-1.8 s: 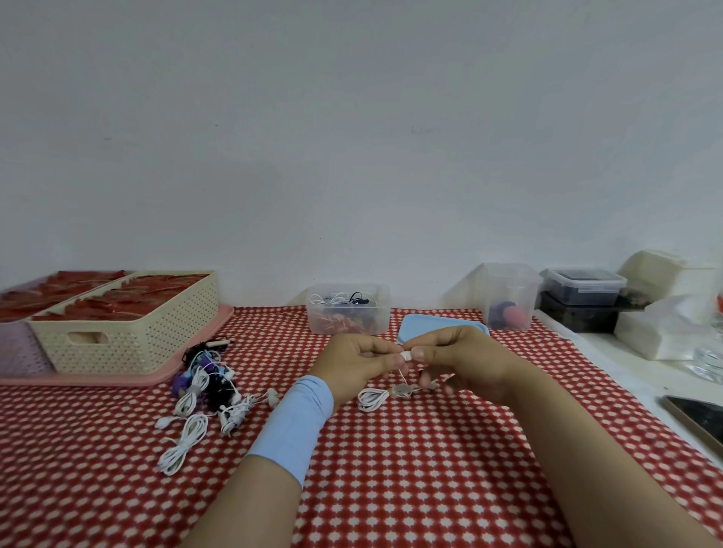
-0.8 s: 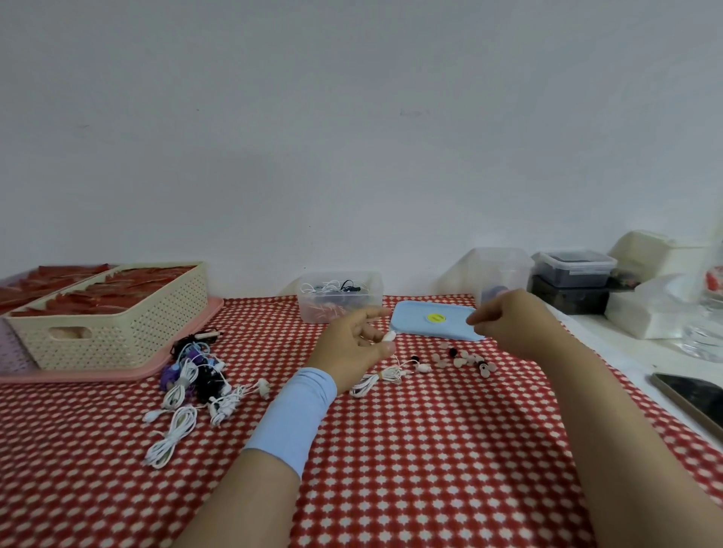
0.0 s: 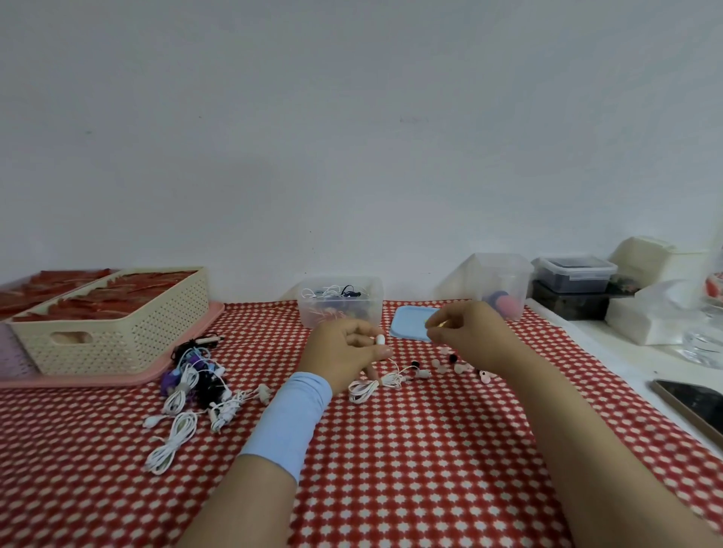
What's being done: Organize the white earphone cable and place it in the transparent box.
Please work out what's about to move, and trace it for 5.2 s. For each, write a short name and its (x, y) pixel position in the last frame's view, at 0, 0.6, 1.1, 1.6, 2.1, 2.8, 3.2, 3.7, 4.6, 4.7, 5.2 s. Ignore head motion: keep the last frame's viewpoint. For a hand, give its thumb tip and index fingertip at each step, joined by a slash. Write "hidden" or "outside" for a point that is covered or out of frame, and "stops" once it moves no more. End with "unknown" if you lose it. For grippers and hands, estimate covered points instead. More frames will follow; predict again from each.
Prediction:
white earphone cable: (375, 385) (386, 381) (394, 378) (374, 378) (374, 380) (379, 381) (380, 382) (380, 382) (378, 381) (378, 380) (352, 380)
left hand: (387, 353)/(383, 337) (413, 346)/(415, 339) (405, 345)/(407, 347) (388, 326)/(399, 320) (389, 330)/(401, 331) (388, 336)/(397, 339) (392, 339)/(399, 338) (392, 338)/(394, 334) (393, 341)/(396, 338) (389, 337)/(390, 333) (353, 334)/(352, 322)
right hand: (431, 329)/(427, 330) (418, 337)/(415, 339) (419, 329)/(417, 333) (403, 325)/(391, 325) (402, 330)/(389, 334) (401, 332)/(395, 331) (402, 337)/(392, 338) (400, 333)/(393, 332) (400, 343)/(388, 339) (401, 327)/(392, 329) (370, 380)/(377, 369)

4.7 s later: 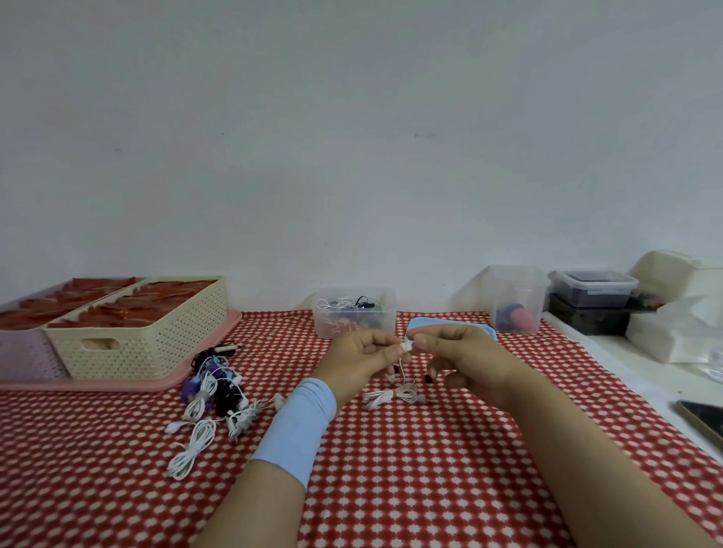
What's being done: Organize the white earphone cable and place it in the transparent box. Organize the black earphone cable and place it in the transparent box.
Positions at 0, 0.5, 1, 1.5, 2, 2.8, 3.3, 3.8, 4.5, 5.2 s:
white earphone cable: (392, 394) (374, 394) (363, 350) (358, 294) (353, 306) stops
black earphone cable: (208, 356) (208, 356) (208, 356) (208, 356) (211, 356) (215, 356) (254, 312) (347, 311) (370, 383) (403, 387)
left hand: (403, 350)/(404, 347) (367, 347)/(366, 334) (350, 323)/(348, 317) (342, 286)/(344, 282) (298, 301)/(308, 298) (184, 357)/(206, 339) (247, 315)/(255, 298) (336, 304)/(342, 291) (382, 360)/(391, 358) (406, 381)/(409, 383)
right hand: (415, 341)/(406, 342) (383, 392)/(390, 382) (378, 341)/(379, 343) (371, 281)/(370, 275) (339, 284)/(330, 287) (224, 355)/(226, 355) (261, 312)/(259, 309) (347, 304)/(345, 317) (401, 357)/(392, 357) (403, 343)/(405, 353)

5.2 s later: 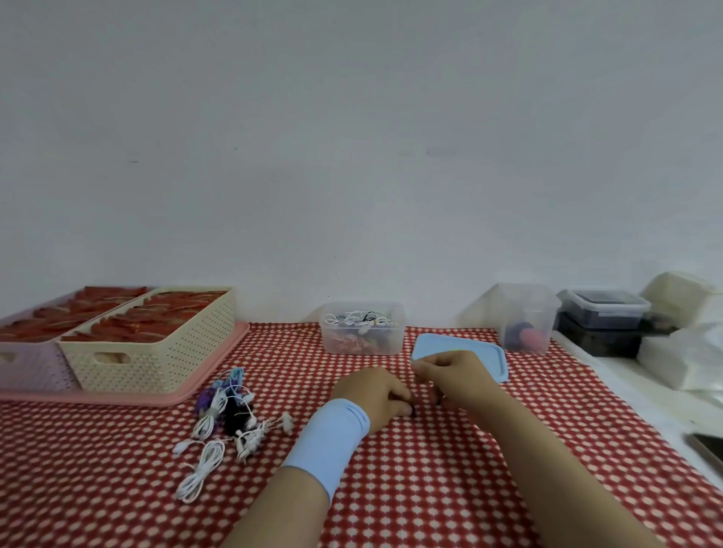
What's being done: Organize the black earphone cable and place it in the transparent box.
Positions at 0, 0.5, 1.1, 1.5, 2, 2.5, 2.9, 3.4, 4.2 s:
black earphone cable: (411, 409) (384, 403) (383, 411) (386, 411) (389, 413) (387, 410) (385, 412) (394, 421) (395, 423)
left hand: (414, 403)/(416, 405) (394, 371)/(404, 367) (390, 370)/(399, 370) (392, 374)/(401, 375) (396, 378)/(406, 382) (389, 377)/(399, 374) (391, 385)/(395, 376) (397, 384)/(403, 377) (394, 386)/(398, 382)
right hand: (412, 364)/(413, 375) (407, 371)/(400, 370) (402, 376)/(396, 381) (401, 375)/(398, 383) (403, 379)/(402, 379) (404, 375)/(400, 370) (404, 382)/(398, 383) stops

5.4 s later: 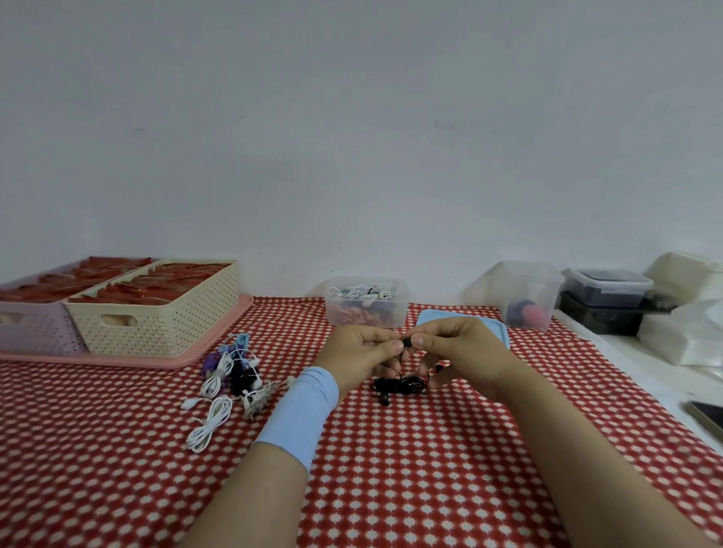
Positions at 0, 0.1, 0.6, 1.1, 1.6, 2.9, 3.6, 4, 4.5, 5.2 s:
right hand: (412, 339)/(404, 341) (413, 339)/(404, 341) (413, 343)/(404, 344) (406, 346)/(399, 344) (403, 345)/(403, 344) (411, 325)/(401, 334) (411, 349)/(403, 344) (410, 341)/(403, 333) (407, 340)/(404, 330) (408, 338)/(398, 325)

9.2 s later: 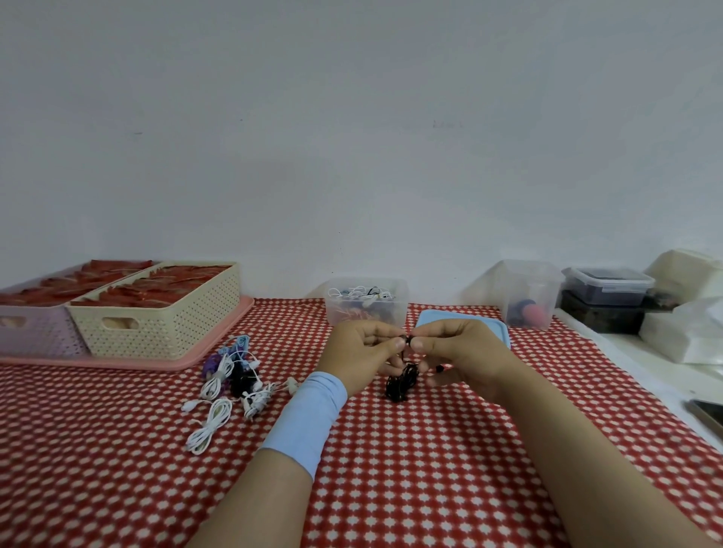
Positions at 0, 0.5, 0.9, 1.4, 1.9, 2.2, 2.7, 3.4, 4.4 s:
left hand: (398, 343)/(406, 337) (397, 345)/(403, 338) (403, 352)/(410, 344) (398, 343)/(408, 341) (398, 340)/(404, 332) (400, 341)/(401, 332) (399, 347)/(401, 339) (400, 345)/(400, 336) (380, 338)/(383, 320)
right hand: (411, 346)/(408, 342) (411, 343)/(404, 343) (414, 350)/(406, 350) (412, 339)/(405, 336) (408, 339)/(405, 331) (408, 339)/(400, 332) (406, 340)/(403, 327) (406, 338)/(403, 327) (434, 356)/(426, 353)

